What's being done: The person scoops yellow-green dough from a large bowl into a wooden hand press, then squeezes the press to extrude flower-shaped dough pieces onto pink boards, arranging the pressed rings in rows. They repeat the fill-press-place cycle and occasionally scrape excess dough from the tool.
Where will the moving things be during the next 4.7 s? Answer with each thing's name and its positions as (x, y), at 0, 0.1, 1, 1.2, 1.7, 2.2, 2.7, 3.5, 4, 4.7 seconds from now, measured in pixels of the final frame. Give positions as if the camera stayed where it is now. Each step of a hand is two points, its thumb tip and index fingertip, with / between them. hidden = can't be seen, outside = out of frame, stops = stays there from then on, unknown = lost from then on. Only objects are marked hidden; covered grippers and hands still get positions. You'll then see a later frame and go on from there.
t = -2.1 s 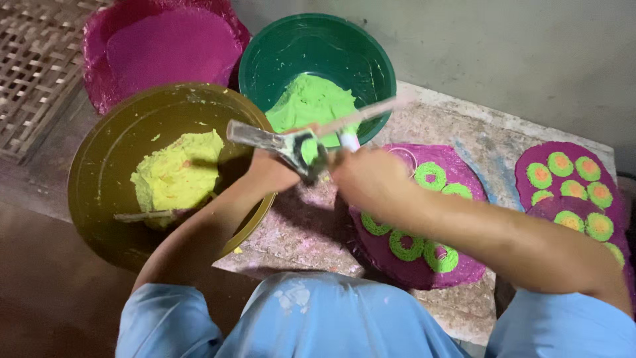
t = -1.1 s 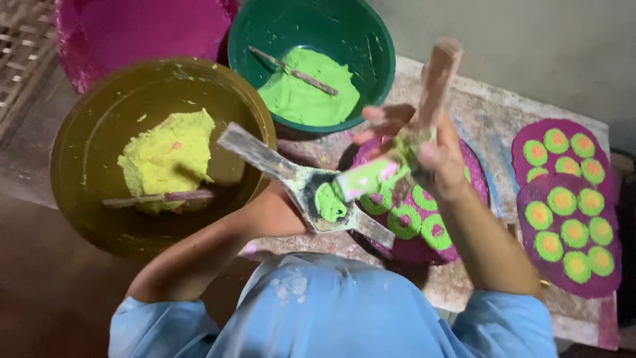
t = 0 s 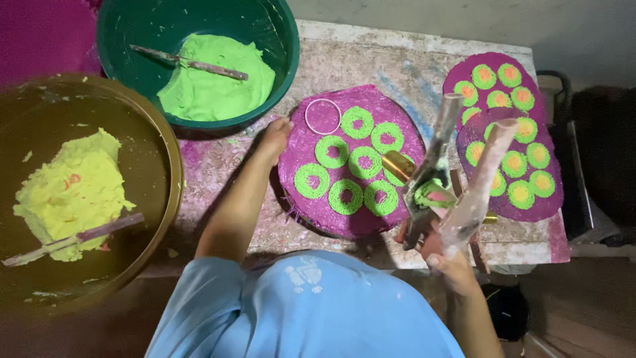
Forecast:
wooden hand press with green dough: (447, 194) (452, 193) (342, 184) (343, 165) (321, 159) (311, 151) (382, 124) (402, 77) (405, 89) (405, 89)
wooden hand press with yellow dough: (479, 239) (479, 239) (479, 239) (479, 239) (479, 239) (479, 239) (479, 239) (479, 239) (479, 239) (340, 174)
thin pale ring mold: (322, 116) (322, 116) (322, 116) (322, 116) (322, 116) (322, 116) (322, 116) (246, 192) (246, 212) hidden
left hand: (300, 110)/(302, 112) (291, 123)/(291, 118) (265, 136)/(292, 102) (266, 130)/(274, 105) (251, 119)/(260, 114) (237, 96)/(250, 98) (299, 121)/(311, 107) (266, 199)/(234, 169) (267, 203)/(234, 173) (260, 97)/(296, 108)
right hand: (431, 259)/(425, 214) (434, 259)/(421, 217) (393, 193)/(374, 217) (386, 167)/(381, 189) (353, 166)/(362, 202) (340, 162)/(347, 184) (410, 138)/(414, 154) (397, 93)/(420, 88) (441, 240)/(476, 223) (374, 190)/(368, 218)

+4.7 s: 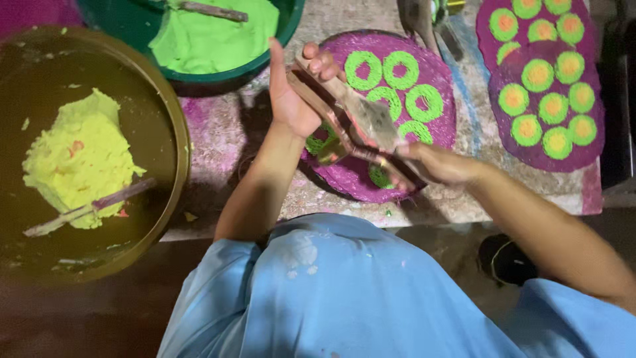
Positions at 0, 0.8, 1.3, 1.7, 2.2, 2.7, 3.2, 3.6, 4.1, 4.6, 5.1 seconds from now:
wooden hand press with yellow dough: (363, 129) (336, 99) (392, 104) (386, 106) (424, 150) (429, 147) (460, 125) (468, 120) (502, 108) outside outside
left hand: (265, 39)/(308, 51) (253, 25)/(281, 43) (323, 38)/(337, 58) (320, 33)/(337, 55) (365, 75)/(373, 94) (370, 58)/(383, 81) (394, 37)/(407, 61) (403, 32)/(424, 50) (430, 123)/(425, 83) (362, 310)/(368, 267) outside
right hand: (397, 145)/(389, 176) (372, 119)/(366, 137) (415, 130)/(416, 151) (408, 128)/(407, 124) (443, 172)/(442, 171) (440, 160)/(438, 179) (463, 140)/(463, 149) (469, 134)/(467, 145) (499, 133)/(489, 145) (393, 274)/(402, 215) (138, 355)/(157, 323)

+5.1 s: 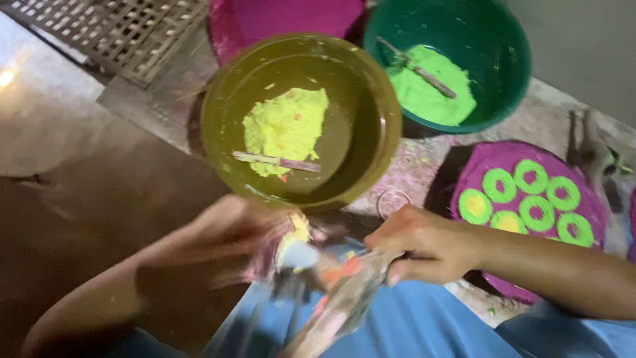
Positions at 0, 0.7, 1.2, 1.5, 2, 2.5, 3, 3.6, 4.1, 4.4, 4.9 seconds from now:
wooden hand press with yellow dough: (323, 273) (215, 116) (218, 127) (216, 124) (222, 111) (279, 132) (245, 94) (253, 79) (246, 110) (266, 112) (228, 82)
wooden spatula for yellow dough: (278, 161) (267, 162) (282, 116) (286, 122) (296, 134) (280, 130) (290, 128) (303, 110) (268, 107) (267, 104) (266, 102)
left hand: (276, 273)/(282, 261) (231, 143)/(228, 136) (238, 146)/(233, 139) (235, 143)/(228, 131) (243, 111)/(226, 93) (287, 149)/(287, 127) (258, 101)/(247, 72) (250, 85)/(227, 59) (264, 128)/(257, 96) (274, 126)/(276, 97) (239, 96)/(231, 73)
right hand: (389, 284)/(385, 271) (289, 171)/(291, 164) (298, 121)/(298, 117) (285, 161)/(288, 158) (323, 140)/(315, 141) (292, 146)/(283, 137) (310, 148)/(297, 121) (317, 114)/(310, 110) (315, 124)/(305, 115) (284, 133)/(283, 127) (282, 121)/(274, 107)

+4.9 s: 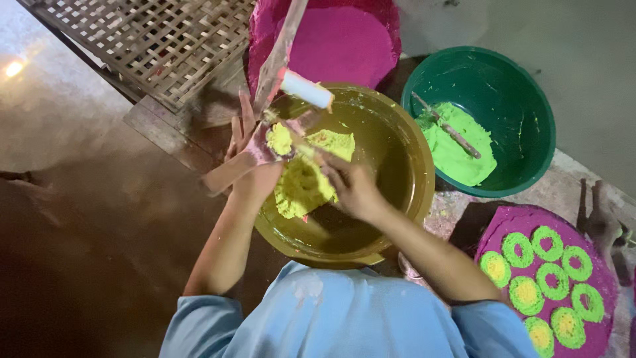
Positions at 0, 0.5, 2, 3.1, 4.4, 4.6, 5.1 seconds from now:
wooden hand press with yellow dough: (270, 124) (232, 103) outside outside (624, 294) (611, 287) outside
wooden spatula for yellow dough: (313, 154) (301, 161) (355, 213) stops
left hand: (279, 139)/(275, 116) (252, 135)/(244, 119) (519, 301)/(526, 258) outside (600, 210)/(619, 218) (578, 210)/(594, 218) outside
right hand: (322, 171)/(315, 155) (321, 184)/(312, 169) outside outside outside/(598, 340) outside/(597, 344) outside/(624, 355)

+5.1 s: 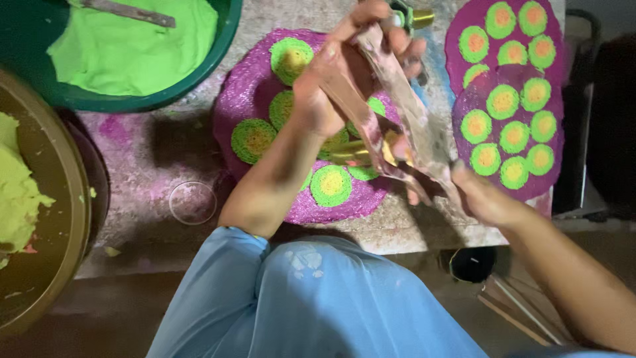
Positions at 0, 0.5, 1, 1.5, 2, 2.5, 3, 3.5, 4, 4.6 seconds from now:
wooden hand press with yellow dough: (402, 144) (417, 149) (442, 97) (419, 86) (389, 34) (366, 34) (465, 175) (419, 246) (478, 281) (478, 281)
left hand: (323, 62)/(369, 34) (350, 65)/(365, 76) (368, 9)/(387, 10) (347, 14)/(363, 18) outside outside (201, 121)/(206, 108) (221, 118)/(215, 104) (226, 121)/(236, 104) (218, 122)/(222, 97)
right hand: (457, 164)/(408, 180) (436, 176)/(422, 205) (465, 131)/(434, 161) (439, 121)/(431, 152) (412, 77)/(403, 112) (387, 76)/(381, 88) (436, 205)/(438, 198) (407, 248)/(428, 239) (386, 127)/(400, 113) (386, 127)/(399, 119)

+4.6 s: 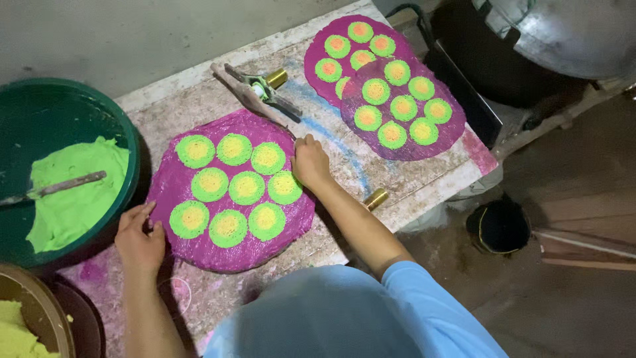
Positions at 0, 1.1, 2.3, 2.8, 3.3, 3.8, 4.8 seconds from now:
wooden hand press with yellow dough: (370, 204) (370, 204) (358, 220) (368, 192) (253, 217) outside outside
thin pale ring mold: (174, 296) (174, 296) (174, 296) (175, 296) (230, 245) stops
round pink mat with dough rings: (234, 189) (327, 151) (410, 146) stops
left hand: (160, 222)/(154, 201) (256, 150)/(262, 121) (175, 288)/(154, 282) (157, 303)/(150, 309) (234, 246)/(190, 210) outside outside
right hand: (291, 156)/(298, 145) (391, 124)/(386, 110) (381, 246)/(388, 209) (392, 219)/(404, 205) (317, 232)/(312, 218) (213, 350)/(196, 312) outside

